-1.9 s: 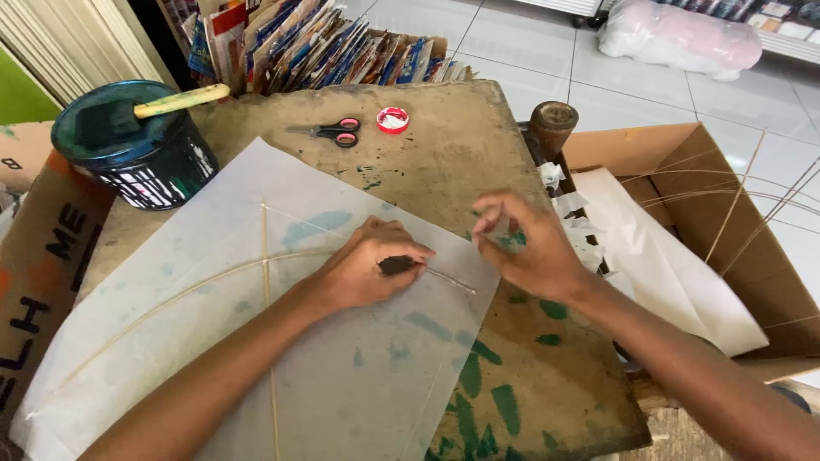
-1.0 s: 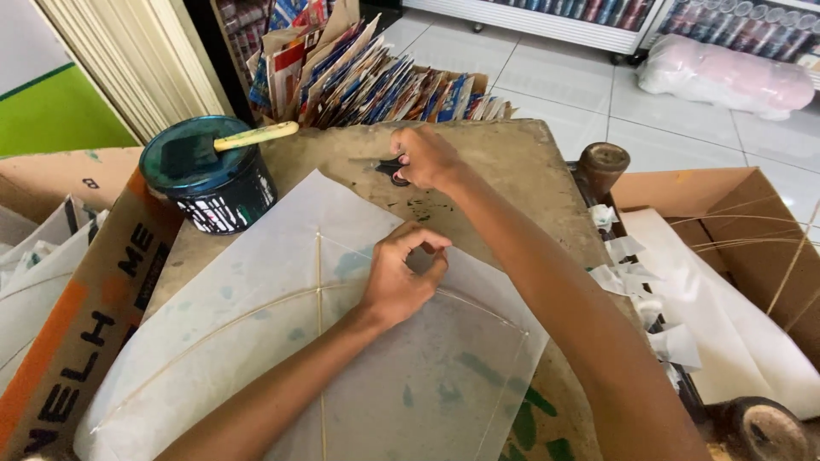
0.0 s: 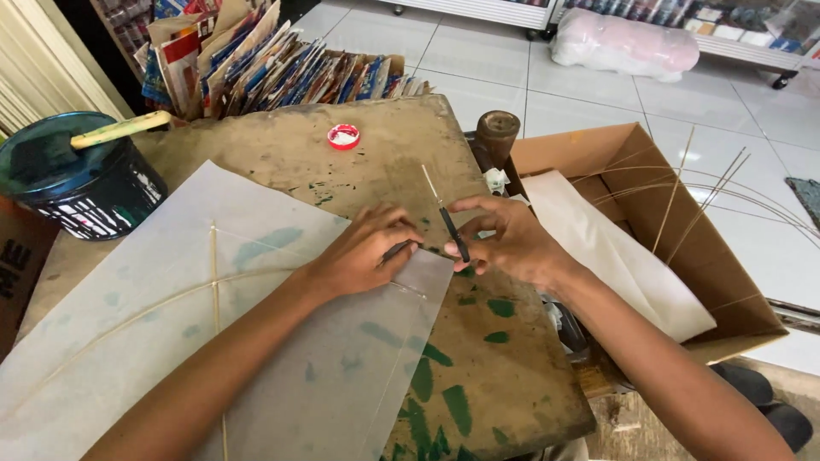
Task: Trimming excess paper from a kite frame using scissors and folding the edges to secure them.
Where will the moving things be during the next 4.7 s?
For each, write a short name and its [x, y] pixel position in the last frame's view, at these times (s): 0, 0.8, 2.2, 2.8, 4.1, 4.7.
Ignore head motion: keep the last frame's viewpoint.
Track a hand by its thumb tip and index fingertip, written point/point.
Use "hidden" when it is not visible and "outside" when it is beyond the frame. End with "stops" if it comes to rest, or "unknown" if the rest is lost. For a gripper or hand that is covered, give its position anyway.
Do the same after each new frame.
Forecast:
black and red scissors: [448, 223] [444, 220] [495, 302] [477, 293] stops
left hand: [414, 245]/[414, 250] [413, 249]/[416, 250] [436, 256]/[439, 249] [442, 258]/[450, 248] [451, 261]/[455, 250] [452, 262]/[455, 252]
right hand: [445, 254]/[447, 213] [441, 253]/[447, 209] [505, 326]/[489, 281] [490, 318]/[482, 273] [490, 322]/[480, 271] [494, 324]/[483, 272]

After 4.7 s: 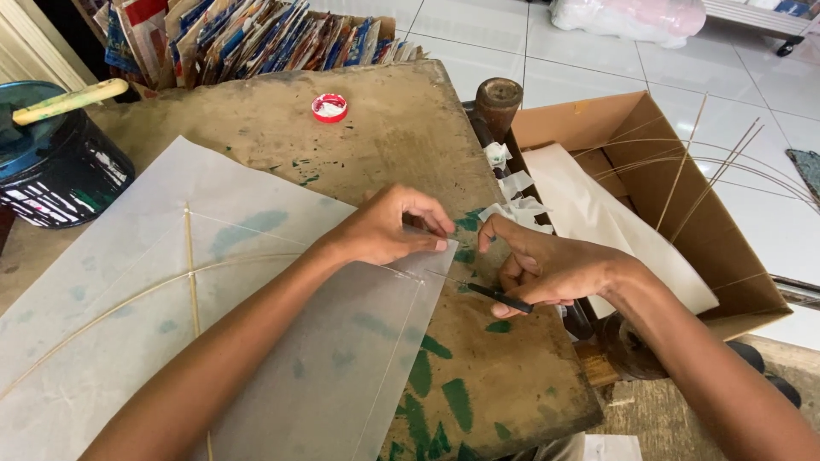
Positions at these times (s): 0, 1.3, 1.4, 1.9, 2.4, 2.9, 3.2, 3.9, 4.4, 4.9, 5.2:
black and red scissors: [484, 291] [480, 289] [480, 288] [471, 284] [469, 287] [465, 285] [464, 284] [458, 279] [451, 278] stops
left hand: [450, 248]/[453, 237] [449, 246]/[453, 238] [447, 249]/[452, 239] [450, 245]/[454, 238] [447, 247]/[452, 237] [449, 247]/[454, 237] [448, 247]/[453, 238] [449, 246]/[451, 237] [449, 245]/[453, 236] [447, 248]/[437, 234] [444, 246]/[433, 234]
right hand: [496, 315]/[483, 258] [491, 313]/[477, 259] [491, 313]/[476, 258] [476, 306]/[461, 253] [479, 311]/[460, 251] [478, 309]/[462, 254] [476, 307]/[465, 252] [465, 302]/[456, 248] [458, 301]/[453, 246] stops

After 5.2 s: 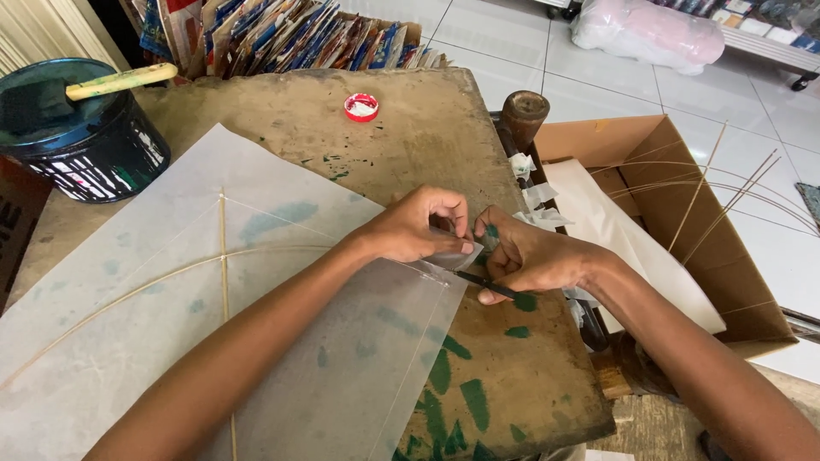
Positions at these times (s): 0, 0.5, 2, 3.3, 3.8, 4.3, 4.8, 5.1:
black and red scissors: [471, 278] [468, 276] [456, 270] [450, 269] [444, 264] stops
left hand: [473, 250]/[464, 237] [474, 248]/[462, 236] [413, 228]/[422, 217] [430, 228]/[424, 215] [433, 227]/[423, 214] [410, 218]/[422, 216] [418, 217]/[425, 209] [419, 218]/[425, 209]
right hand: [482, 302]/[477, 245] [477, 299]/[470, 239] [461, 296]/[453, 233] [456, 295]/[449, 236] [444, 289]/[442, 232] [447, 290]/[443, 232] [444, 288]/[440, 230] [443, 289]/[436, 230]

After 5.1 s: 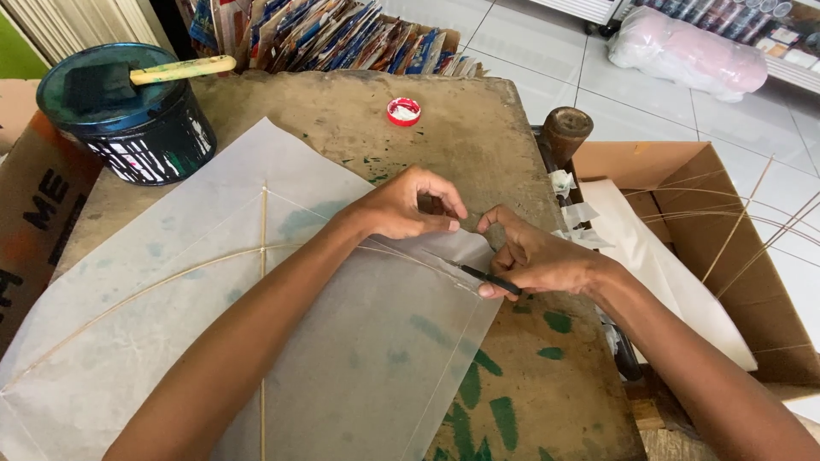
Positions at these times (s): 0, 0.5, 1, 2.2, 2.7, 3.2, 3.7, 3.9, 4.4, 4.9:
left hand: [460, 227]/[466, 218] [460, 229]/[466, 220] [459, 227]/[465, 220] [457, 228]/[466, 219] [458, 228]/[464, 219] [456, 226]/[450, 214] [442, 230]/[455, 224] [442, 228]/[454, 224] [430, 205]/[441, 206] [403, 210]/[418, 204]
right hand: [479, 301]/[473, 240] [482, 302]/[477, 238] [482, 301]/[476, 240] [468, 294]/[463, 236] [471, 294]/[466, 234] [465, 289]/[460, 228] [469, 291]/[462, 229] stops

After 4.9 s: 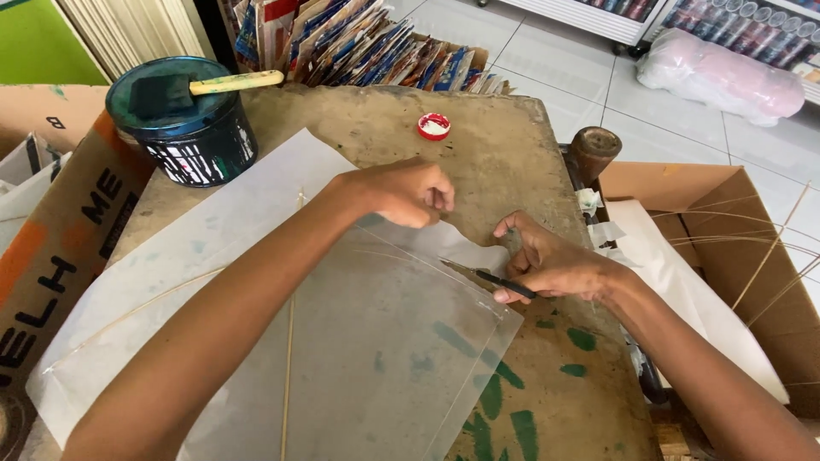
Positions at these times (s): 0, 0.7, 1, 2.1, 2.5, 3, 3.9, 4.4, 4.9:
black and red scissors: [491, 278] [487, 279] [482, 279] [474, 276] [471, 276] [465, 273] [456, 269] [447, 264] [446, 261]
right hand: [494, 303]/[493, 243] [492, 301]/[488, 242] [484, 302]/[480, 241] [481, 301]/[478, 243] [476, 298]/[474, 242] [469, 298]/[468, 242] [461, 291]/[461, 236] [450, 287]/[451, 232] [445, 285]/[448, 232]

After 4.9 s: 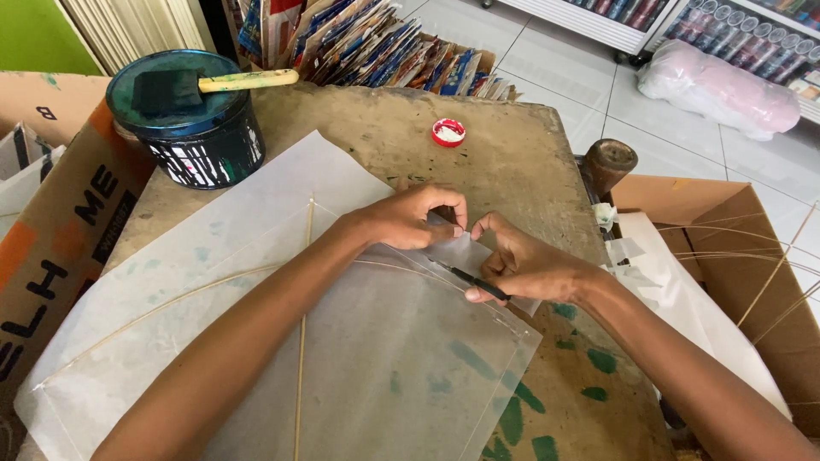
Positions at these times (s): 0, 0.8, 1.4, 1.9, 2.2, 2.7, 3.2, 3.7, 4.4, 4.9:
black and red scissors: [468, 278] [458, 273] [457, 271] [457, 273] [459, 273] [454, 269] [446, 266] [444, 265] [437, 260] [435, 257]
left hand: [460, 236]/[458, 234] [459, 233]/[459, 233] [460, 229]/[461, 230] [443, 218]/[455, 220] [419, 206]/[430, 206] [415, 206]/[428, 209] [416, 205]/[426, 205] [417, 207]/[426, 207] [416, 205]/[422, 199] [416, 204]/[419, 197]
right hand: [468, 304]/[470, 247] [462, 298]/[465, 237] [460, 297]/[465, 234] [458, 302]/[463, 237] [460, 301]/[464, 239] [453, 291]/[459, 228] [445, 293]/[450, 228] [445, 292]/[449, 228] [439, 285]/[442, 218] [433, 280]/[437, 215]

